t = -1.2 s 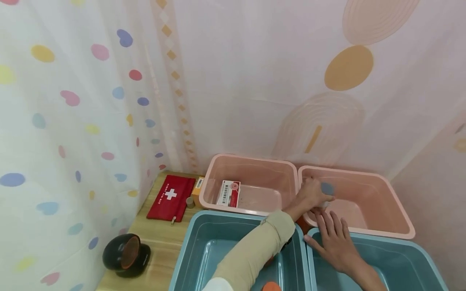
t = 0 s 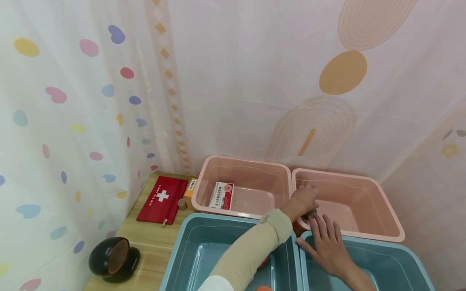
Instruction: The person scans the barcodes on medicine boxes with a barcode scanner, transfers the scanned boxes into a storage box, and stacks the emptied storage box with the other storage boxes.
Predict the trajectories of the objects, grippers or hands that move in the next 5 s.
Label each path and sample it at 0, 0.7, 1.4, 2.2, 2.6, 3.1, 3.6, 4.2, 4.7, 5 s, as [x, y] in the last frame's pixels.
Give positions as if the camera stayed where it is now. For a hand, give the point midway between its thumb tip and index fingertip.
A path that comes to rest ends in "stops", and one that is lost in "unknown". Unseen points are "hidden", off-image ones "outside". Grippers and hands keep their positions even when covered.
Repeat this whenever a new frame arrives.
white bottle with gray cap: [314, 202] [306, 197] stops
orange bottle with orange cap: [264, 261] [264, 261] [263, 260] [262, 259] [263, 261] [263, 258] [246, 243] [158, 233] [132, 260] [132, 266]
left hand: [304, 200] [283, 211] [259, 253] [256, 253] [257, 255] [258, 254] [239, 235] [148, 223] [123, 249] [120, 257]

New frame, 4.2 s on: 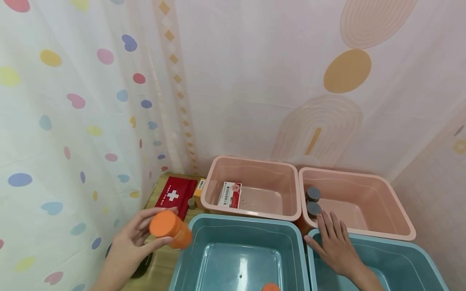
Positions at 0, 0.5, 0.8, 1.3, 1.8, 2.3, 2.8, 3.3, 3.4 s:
orange bottle with orange cap: [171, 229] [147, 255] [147, 261] [144, 264] [146, 260] [145, 259] [149, 258] [173, 206] hidden
left hand: [162, 219] [138, 244] [135, 252] [135, 256] [139, 251] [136, 253] [139, 250] [163, 201] unknown

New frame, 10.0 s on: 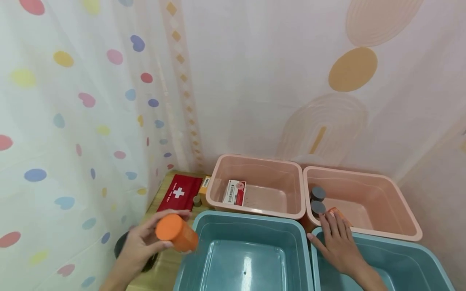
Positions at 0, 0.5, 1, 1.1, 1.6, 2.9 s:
orange bottle with orange cap: [177, 232] [149, 232] [154, 235] [156, 235] [162, 233] hidden
left hand: [171, 222] [139, 220] [145, 221] [147, 221] [156, 223] unknown

